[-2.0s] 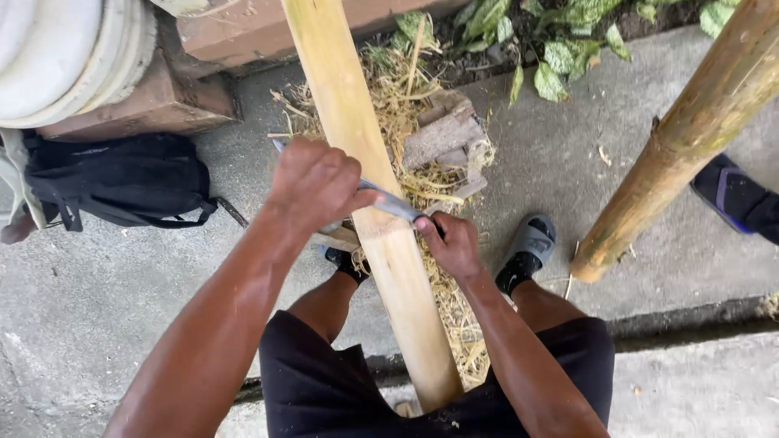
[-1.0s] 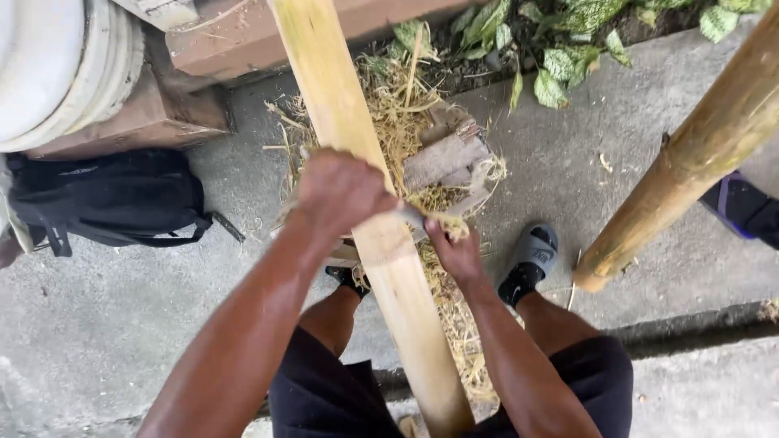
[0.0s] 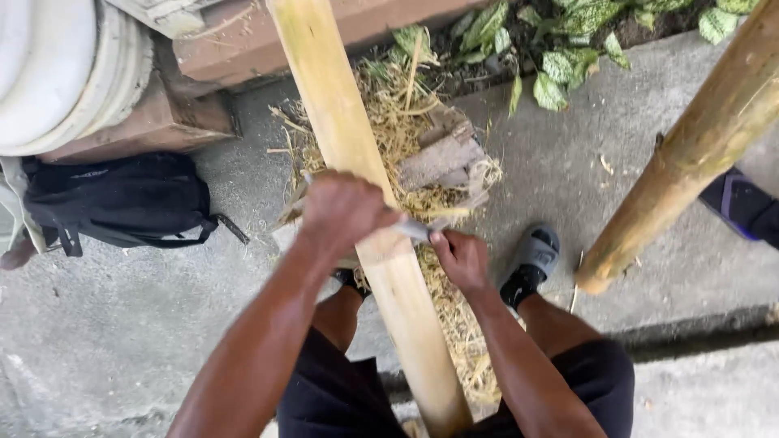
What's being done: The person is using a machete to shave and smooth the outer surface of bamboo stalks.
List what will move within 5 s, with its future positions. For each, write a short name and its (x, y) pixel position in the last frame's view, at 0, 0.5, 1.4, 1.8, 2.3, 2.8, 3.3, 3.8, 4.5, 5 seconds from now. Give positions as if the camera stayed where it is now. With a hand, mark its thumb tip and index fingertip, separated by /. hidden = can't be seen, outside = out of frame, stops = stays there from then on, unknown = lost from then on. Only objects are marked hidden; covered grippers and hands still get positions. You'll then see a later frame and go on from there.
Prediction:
machete with black handle: (402, 225) (399, 228) (388, 210) (392, 210) (394, 227) (400, 226) (400, 281) (410, 278) (411, 287) (409, 278)
left hand: (396, 226)/(348, 227) (398, 226)/(343, 225) (391, 209)/(337, 215) (399, 218)/(346, 210) (393, 229)/(337, 232) (397, 234)/(358, 207) (453, 195)/(419, 174) (463, 185)/(444, 135) (460, 182)/(438, 139) (455, 180)/(439, 140)
right hand: (434, 238)/(441, 252) (430, 231)/(436, 242) (427, 215)/(427, 223) (426, 224)/(439, 240) (431, 235)/(439, 249) (431, 279)/(442, 273) (407, 375)/(425, 357) (406, 367)/(425, 355) (398, 372)/(412, 369) (402, 363)/(414, 357)

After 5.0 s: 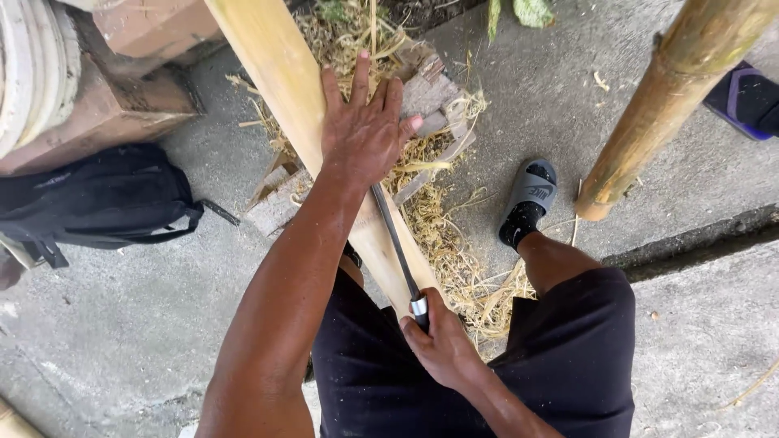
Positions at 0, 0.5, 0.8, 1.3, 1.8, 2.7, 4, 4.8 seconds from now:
machete with black handle: (392, 231) (385, 241) (390, 236) (462, 222) (411, 163) (419, 200) (436, 200) (457, 165)
pale shaved bamboo pole: (329, 158) (329, 158) (329, 158) (335, 162) (336, 167) (340, 165) (345, 164) (347, 164)
left hand: (421, 114)/(396, 72) (413, 122)/(393, 84) (417, 120)/(393, 77) (323, 102)/(258, 114) (306, 101)/(256, 111) (306, 96)/(262, 106) (308, 89)/(266, 100) (310, 91)/(264, 103)
right hand: (401, 317)/(413, 309) (395, 328)/(407, 318) (398, 316)/(409, 311) (461, 248)/(476, 245) (444, 237)/(457, 234) (459, 291)/(458, 285) (476, 277)/(483, 276) (487, 258)/(491, 252)

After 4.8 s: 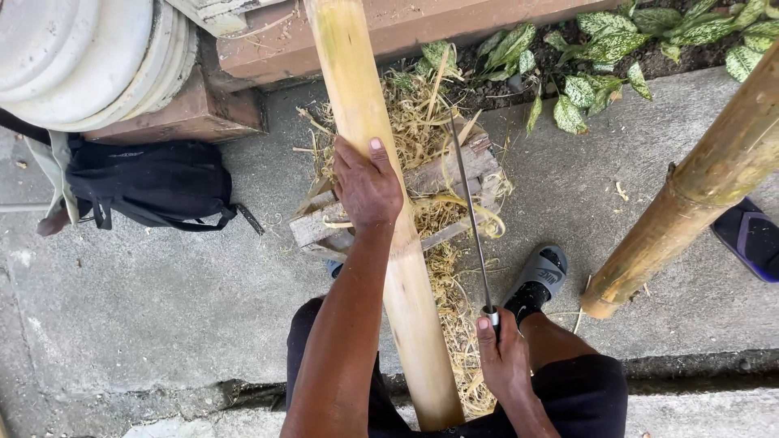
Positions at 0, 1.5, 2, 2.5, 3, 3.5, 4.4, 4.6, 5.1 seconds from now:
machete with black handle: (475, 231) (475, 257) (478, 224) (472, 229) (464, 232) (471, 234) (463, 224) (458, 218) (413, 258)
left hand: (375, 140)/(332, 139) (375, 138)/(332, 137) (373, 137)/(331, 136) (372, 137)/(331, 134) (371, 139)/(331, 136) (371, 141)/(330, 139) (369, 139)/(328, 137) (370, 137)/(329, 136) (418, 232)/(380, 188)
right hand: (484, 320)/(487, 317) (482, 335)/(493, 330) (490, 338)/(490, 325) (490, 325)/(488, 319) (500, 310)/(511, 310) (495, 305)/(502, 310) (486, 293)/(498, 295) (478, 289)/(488, 290) (460, 301)/(464, 304)

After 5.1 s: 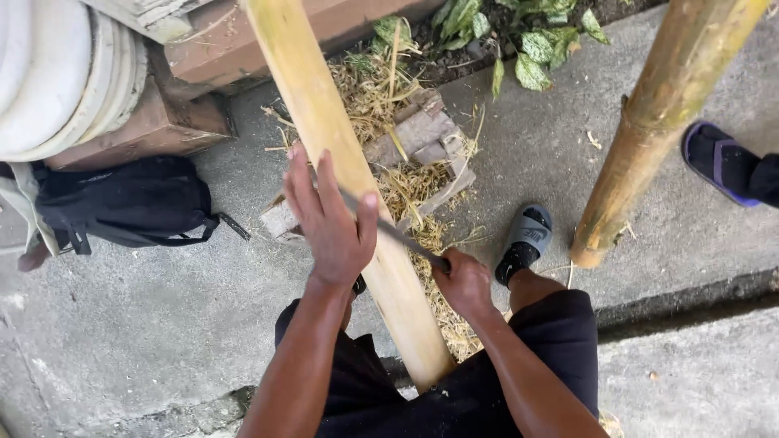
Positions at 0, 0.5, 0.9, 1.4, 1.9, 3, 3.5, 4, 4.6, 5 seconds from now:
machete with black handle: (389, 229) (369, 218) (364, 222) (369, 211) (360, 196) (369, 178) (385, 210) (380, 187) (380, 200) (376, 185)
left hand: (368, 188)/(326, 153) (387, 155)/(352, 170) (374, 159)/(336, 173) (378, 159)/(344, 174) (367, 189)/(323, 185) (376, 169)/(344, 163) (383, 206)/(344, 195) (396, 186)/(348, 180) (384, 195)/(340, 186) (390, 200)/(335, 187)
right hand: (441, 263)/(446, 265) (418, 248)/(423, 256) (414, 250)/(419, 257) (410, 250)/(414, 256) (407, 219)/(410, 229) (398, 196)/(401, 217) (409, 210)/(410, 234) (408, 206)/(410, 228) stops

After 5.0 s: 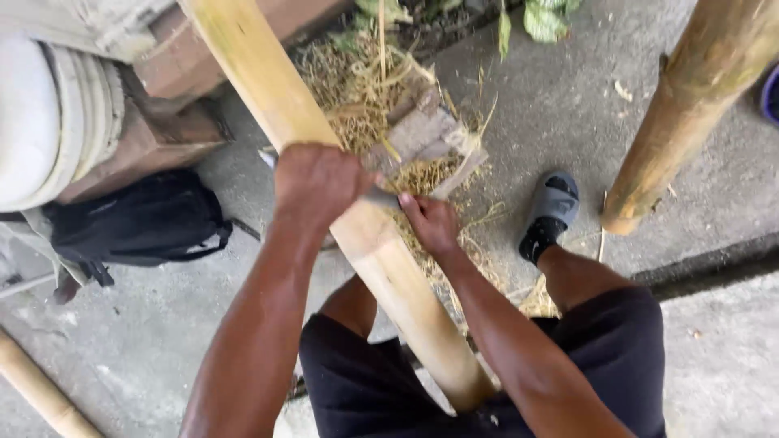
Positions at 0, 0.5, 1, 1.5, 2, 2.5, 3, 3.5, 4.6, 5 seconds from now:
machete with black handle: (371, 193) (370, 205) (391, 232) (383, 234) (458, 120) (426, 147) (348, 157) (274, 61) (258, 50) (242, 1)
pale shaved bamboo pole: (336, 189) (336, 189) (336, 189) (336, 189) (328, 201) (334, 206) (325, 181) (327, 143) (341, 143) (341, 141)
left hand: (388, 217)/(325, 213) (386, 198)/(330, 206) (395, 224)/(340, 228) (379, 243)/(344, 232) (379, 228)/(301, 227) (374, 229)/(306, 232) (379, 225)/(311, 230) (375, 225)/(316, 224) stops
right hand: (408, 206)/(411, 228) (406, 206)/(414, 225) (420, 221)/(424, 237) (435, 229)/(451, 237) (483, 184)/(490, 200) (457, 206)/(471, 208) (395, 165)/(426, 147) (277, 21)/outside outside outside

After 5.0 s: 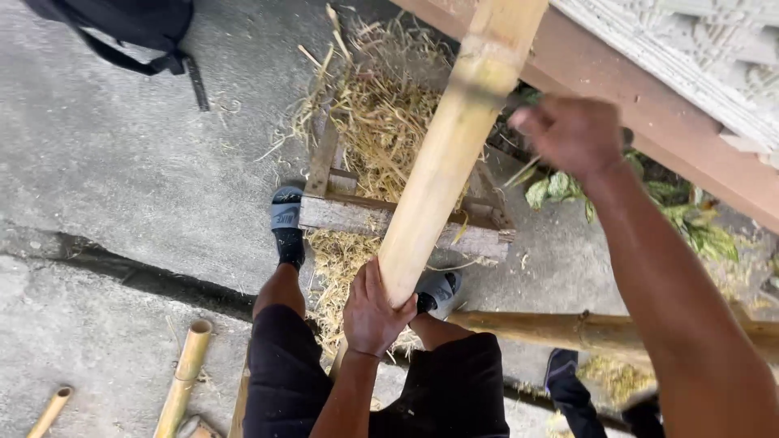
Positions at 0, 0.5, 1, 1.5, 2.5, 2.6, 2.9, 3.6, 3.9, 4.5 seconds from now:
machete with black handle: (489, 97) (527, 5) (437, 159) (427, 180) (469, 45) (482, 7) (476, 24) (475, 18) (474, 22) (475, 6)
pale shaved bamboo pole: (426, 213) (426, 204) (424, 203) (417, 206) (400, 203) stops
left hand: (413, 297)/(369, 256) (420, 294)/(371, 255) (411, 303)/(366, 263) (414, 299)/(364, 261) (436, 47)/(381, 27) (445, 4)/outside (455, 16)/outside (448, 7)/outside (458, 3)/outside outside
right hand: (513, 121)/(542, 135) (542, 55)/(560, 87) (477, 183)/(511, 197) (474, 203)/(507, 213) (510, 77)/(543, 93) (519, 46)/(550, 62) (517, 55)/(542, 66) (513, 53)/(534, 66) (506, 56)/(528, 75) (500, 52)/(502, 84)

